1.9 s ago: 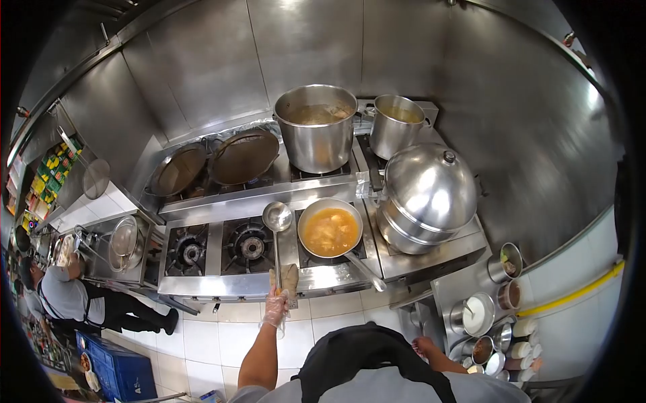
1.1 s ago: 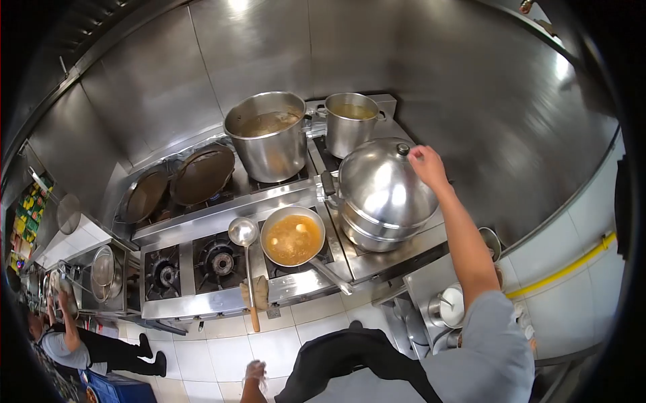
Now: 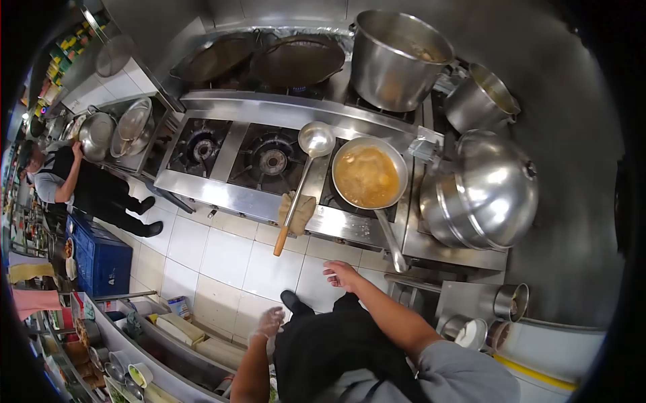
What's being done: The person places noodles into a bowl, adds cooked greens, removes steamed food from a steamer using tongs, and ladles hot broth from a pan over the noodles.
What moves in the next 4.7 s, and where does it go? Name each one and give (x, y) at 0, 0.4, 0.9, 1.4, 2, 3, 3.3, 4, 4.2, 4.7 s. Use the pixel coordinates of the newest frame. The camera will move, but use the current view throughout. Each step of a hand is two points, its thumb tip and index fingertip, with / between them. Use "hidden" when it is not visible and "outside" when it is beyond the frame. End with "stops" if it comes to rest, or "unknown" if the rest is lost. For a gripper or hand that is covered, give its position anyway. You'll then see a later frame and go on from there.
domed steel steamer lid: (497, 188) (497, 188) (497, 188) (497, 188) (497, 188) (494, 187) (501, 183) (534, 175) (536, 175) (530, 173)
left hand: (281, 318)/(281, 309) (265, 354)/(266, 352) (264, 330)/(265, 329) (262, 336)/(264, 335) (262, 333)/(264, 331) (269, 313)/(267, 309) (277, 313)/(275, 308) (281, 326)/(279, 325) (280, 324)/(279, 319) (284, 327)/(281, 324)
right hand: (327, 265)/(325, 267) (337, 238)/(340, 240) (340, 239)/(341, 239) (341, 239)/(340, 239) (341, 238)/(338, 240) (532, 168)/(535, 163) (548, 170)/(548, 167) (575, 181)/(572, 178) (578, 182)/(574, 183) (577, 182)/(574, 183)

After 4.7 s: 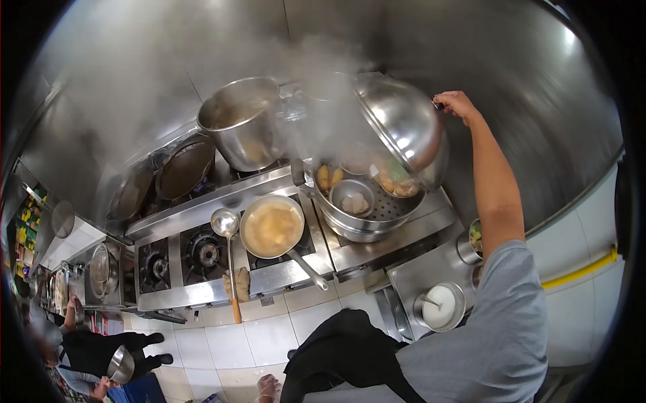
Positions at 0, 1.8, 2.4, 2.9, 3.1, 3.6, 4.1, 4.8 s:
domed steel steamer lid: (403, 129) (361, 181) (361, 181) (361, 181) (361, 181) (361, 181) (366, 173) (390, 145)
metal tongs: hidden hidden hidden hidden hidden (240, 341) (253, 308) (214, 263)
left hand: (273, 374)/(272, 374) outside unknown
right hand: (436, 99)/(437, 102) (310, 231)/(298, 220) (240, 369)/(229, 362) (241, 393)/(231, 388) outside (230, 353)/(230, 343) (377, 129)/(382, 125) (418, 104)/(420, 106)

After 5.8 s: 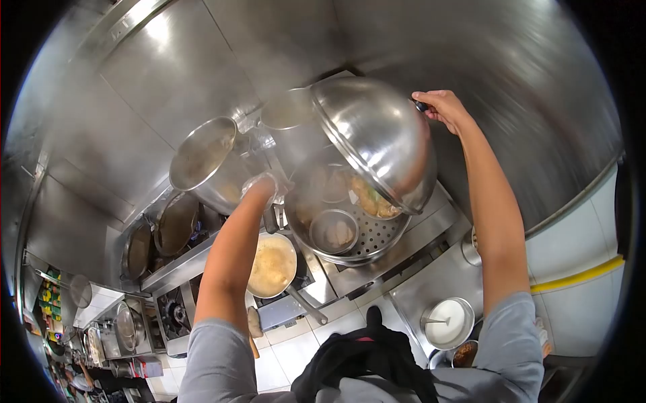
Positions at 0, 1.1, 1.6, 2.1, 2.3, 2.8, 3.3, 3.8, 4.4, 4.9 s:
domed steel steamer lid: (378, 141) (360, 141) (356, 134) (359, 138) (360, 140) (368, 136) (371, 138) (359, 140) (351, 145) (375, 138)
metal tongs: hidden (271, 176) (313, 262) (340, 273) (351, 278) (381, 289) (355, 227) (346, 205) (336, 203) (249, 239)
steel bowl of brown meat: (331, 183) (308, 182) (364, 267) (431, 268) (448, 267) (452, 273) stops
steel bowl of chicken and greens: (376, 198) (376, 198) (376, 198) (376, 198) (376, 198) (376, 198) (376, 198) (377, 212) (368, 212) (293, 215)
left hand: (291, 184)/(281, 187) (273, 188)/(274, 190) (311, 263)/(289, 266) unknown

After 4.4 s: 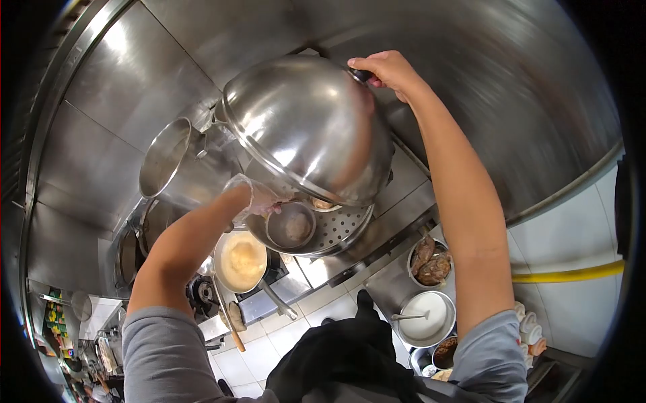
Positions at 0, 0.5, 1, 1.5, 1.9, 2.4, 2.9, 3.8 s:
domed steel steamer lid: (308, 129) (333, 118) (308, 184) (298, 211) hidden hidden hidden hidden
metal tongs: (283, 198) (191, 248) (190, 393) outside outside outside outside hidden
steel bowl of chicken and greens: (323, 203) (232, 218) (200, 366) outside outside outside outside outside
left hand: (289, 195)/(277, 204) (193, 248)/(182, 267) (189, 396)/outside outside outside outside outside outside
right hand: (350, 63)/(360, 72) (345, 63)/(353, 72) (261, 158)/(274, 146) (225, 260)/(222, 244) (190, 361)/(190, 356) (173, 391)/(174, 390) outside outside

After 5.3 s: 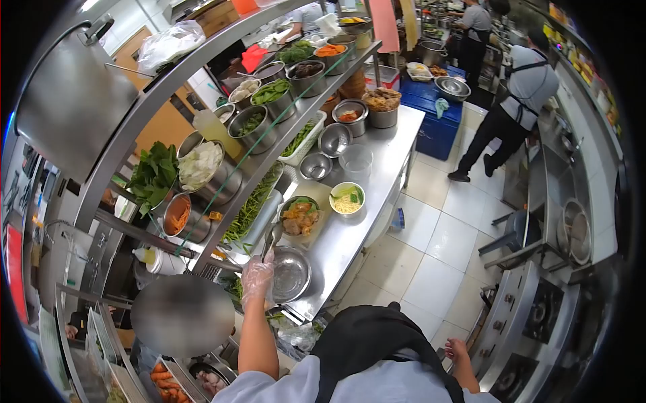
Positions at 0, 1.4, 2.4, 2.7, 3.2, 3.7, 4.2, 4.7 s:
metal tongs: (270, 242) outside outside outside outside (357, 286) (287, 216) (282, 206)
steel bowl of brown meat: hidden hidden outside outside outside (383, 304) (313, 201) (305, 187)
left hand: (272, 253)/(262, 262) outside outside outside outside (357, 295)/(338, 286) (290, 215)/(285, 227) (288, 203)/(279, 215)
right hand: (450, 339)/(448, 339) outside outside outside outside outside (381, 359)/(383, 354) (359, 221)/(360, 228)

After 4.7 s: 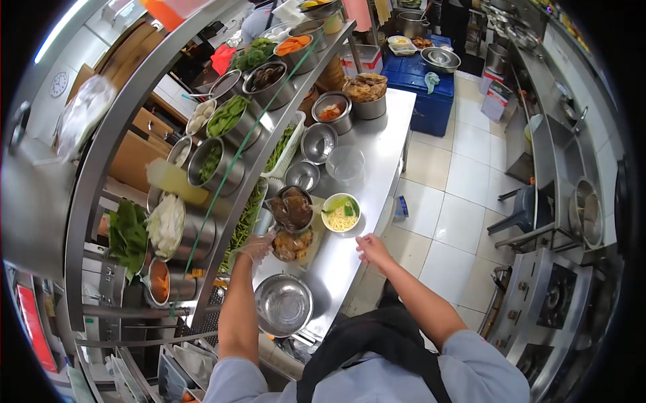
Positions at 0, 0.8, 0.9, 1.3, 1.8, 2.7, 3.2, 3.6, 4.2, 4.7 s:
metal tongs: (271, 235) (282, 201) (278, 206) (278, 254) (157, 359) (163, 317) (163, 317) hidden hidden hidden
steel bowl of brown meat: (292, 209) (304, 200) stops
white bowl of noodles and greens: (341, 214) (360, 193) stops
left hand: (276, 232)/(268, 247) (289, 209)/(279, 220) (286, 212)/(275, 224) (277, 262)/(272, 272) (171, 359)/(186, 363) (203, 345)/(215, 338) (205, 375)/(230, 356) outside/(349, 388) outside/(424, 397) outside
right hand: (356, 241)/(359, 246) (372, 203)/(375, 206) (369, 203)/(372, 206) (408, 267)/(408, 268) (425, 331)/(425, 329) (428, 359)/(428, 358) (418, 351)/(418, 350) (430, 361)/(429, 360) (426, 397)/(420, 391) outside

